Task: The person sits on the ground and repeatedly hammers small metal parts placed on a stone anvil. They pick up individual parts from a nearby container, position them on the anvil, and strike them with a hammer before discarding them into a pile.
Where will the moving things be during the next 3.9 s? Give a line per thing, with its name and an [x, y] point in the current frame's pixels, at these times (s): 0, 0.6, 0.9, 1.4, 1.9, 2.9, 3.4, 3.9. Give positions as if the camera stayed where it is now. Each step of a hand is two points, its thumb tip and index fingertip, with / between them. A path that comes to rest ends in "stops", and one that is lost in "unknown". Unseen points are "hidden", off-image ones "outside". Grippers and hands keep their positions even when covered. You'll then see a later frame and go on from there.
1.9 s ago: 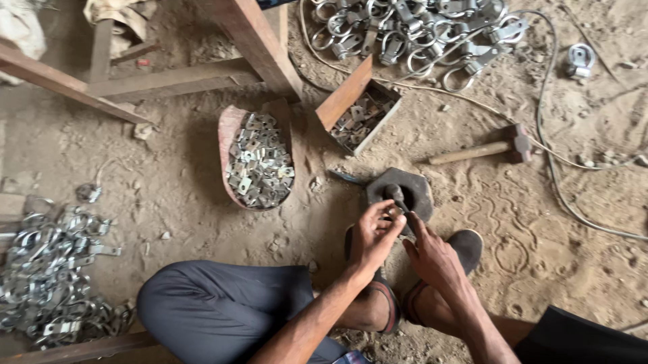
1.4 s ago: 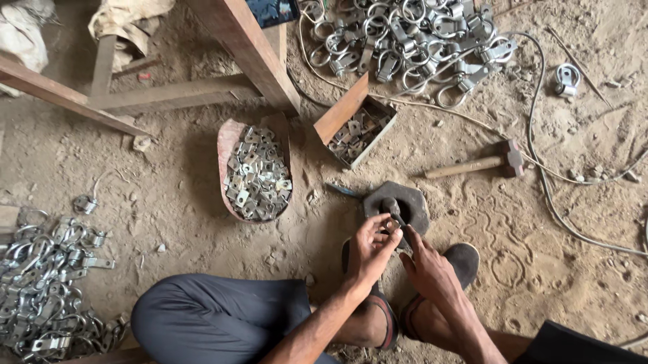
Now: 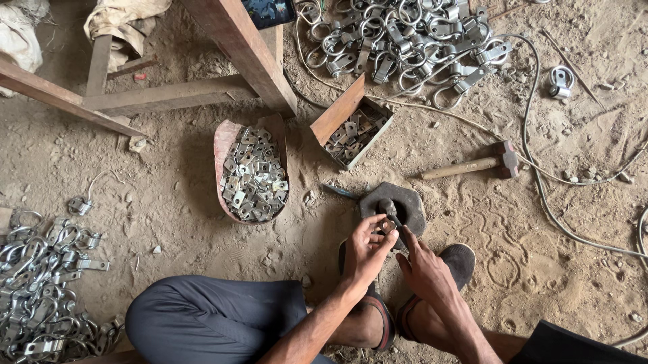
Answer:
right hand: [398, 255]/[409, 226] [399, 255]/[409, 226] [398, 255]/[408, 226] [398, 255]/[408, 226] [397, 255]/[408, 226] [398, 257]/[408, 227] [401, 253]/[409, 235] [395, 258]/[402, 259]

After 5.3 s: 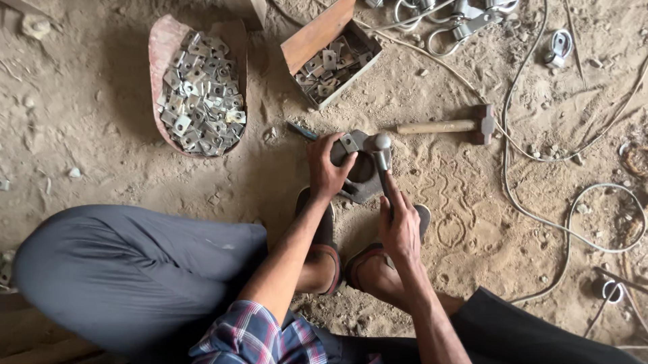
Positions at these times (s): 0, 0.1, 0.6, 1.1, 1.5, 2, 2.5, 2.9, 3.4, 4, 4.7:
small ball-peen hammer: [382, 164] [376, 158] [376, 156] [370, 156] [382, 159] [391, 156] [380, 154] [388, 164] [396, 179] [395, 178] [390, 163]
small metal clip with hole: [348, 144] [349, 143] [350, 142] [346, 143] [351, 142] [363, 137] [366, 136] [367, 144] stops
left hand: [355, 153]/[341, 131] [355, 153]/[344, 131] [355, 152]/[343, 133] [353, 153]/[341, 131] [356, 154]/[345, 132] [361, 153]/[365, 124] [365, 153]/[368, 126] [365, 162]/[366, 132] [363, 151]/[369, 134] stops
right hand: [383, 196]/[389, 169] [378, 192]/[384, 165] [373, 188]/[379, 163] [373, 192]/[378, 163] [381, 193]/[388, 165] [390, 189]/[398, 163] [383, 192]/[388, 163] [390, 202]/[397, 173] [393, 215]/[404, 185] [395, 212]/[404, 182] [389, 197]/[397, 170]

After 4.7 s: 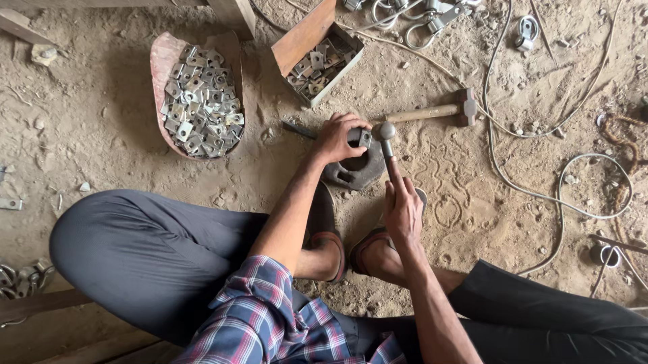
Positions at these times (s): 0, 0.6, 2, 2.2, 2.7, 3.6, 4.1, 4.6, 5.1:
small ball-peen hammer: [388, 152] [383, 153] [391, 147] [377, 149] [378, 159] [380, 166] [376, 171] [383, 146] [396, 158]
small metal clip with hole: [364, 139] [364, 138] [360, 135] [360, 135] [343, 93] hidden hidden hidden hidden
small metal clip with hole: hidden hidden hidden hidden hidden hidden [153, 93] [338, 123] [347, 132]
left hand: [363, 150]/[368, 129] [363, 149]/[367, 127] [359, 146]/[361, 126] [359, 146]/[361, 125] [344, 108]/[347, 90] [177, 98]/[155, 84] [151, 90]/[147, 90] [339, 113]/[338, 111] [350, 143]/[340, 122]
right hand: [390, 183]/[395, 158] [387, 186]/[391, 160] [389, 179]/[395, 155] [383, 180]/[388, 155] [379, 193]/[384, 166] [381, 200]/[388, 172] [376, 204]/[384, 175] [379, 188]/[383, 156] [389, 193]/[401, 164]

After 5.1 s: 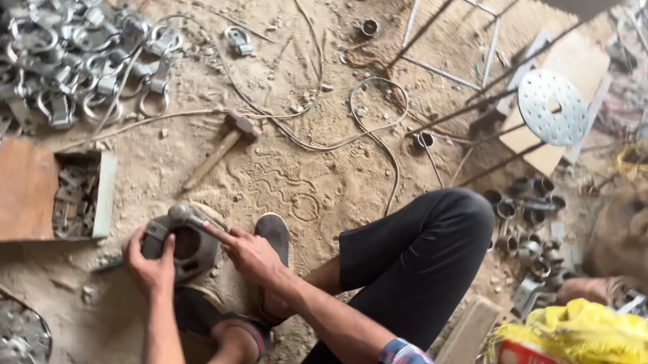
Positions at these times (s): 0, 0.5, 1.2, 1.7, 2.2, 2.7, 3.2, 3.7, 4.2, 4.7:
small ball-peen hammer: [198, 222] [129, 273] [210, 223] [198, 221] [205, 219] stops
left hand: [168, 237]/[140, 231] [192, 230]/[172, 229] [193, 225]/[169, 224] [175, 232]/[147, 229] stops
right hand: [224, 250]/[206, 224] [199, 277]/[159, 265] [198, 293]/[172, 274] [229, 242]/[213, 223] [229, 244]/[208, 219] stops

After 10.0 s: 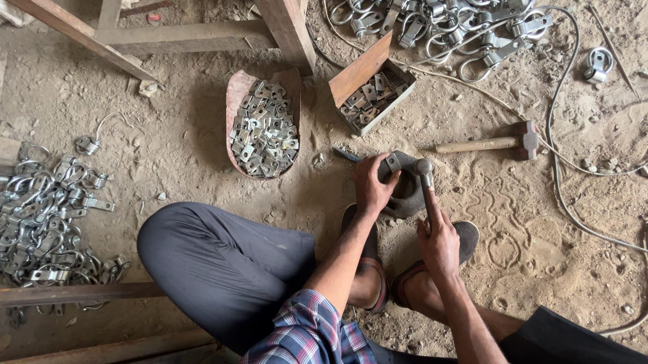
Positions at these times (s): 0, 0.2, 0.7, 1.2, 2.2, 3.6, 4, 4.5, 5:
small ball-peen hammer: [426, 183] [426, 183] [427, 183] [428, 183] [429, 181] [429, 183] [428, 183] [429, 179] [414, 172]
right hand: [420, 222]/[434, 188] [420, 222]/[433, 188] [420, 222]/[434, 188] [420, 222]/[433, 188] [420, 221]/[434, 187] [421, 222]/[435, 188] [423, 215]/[434, 189] [427, 211]/[433, 186] [414, 202]/[421, 177]

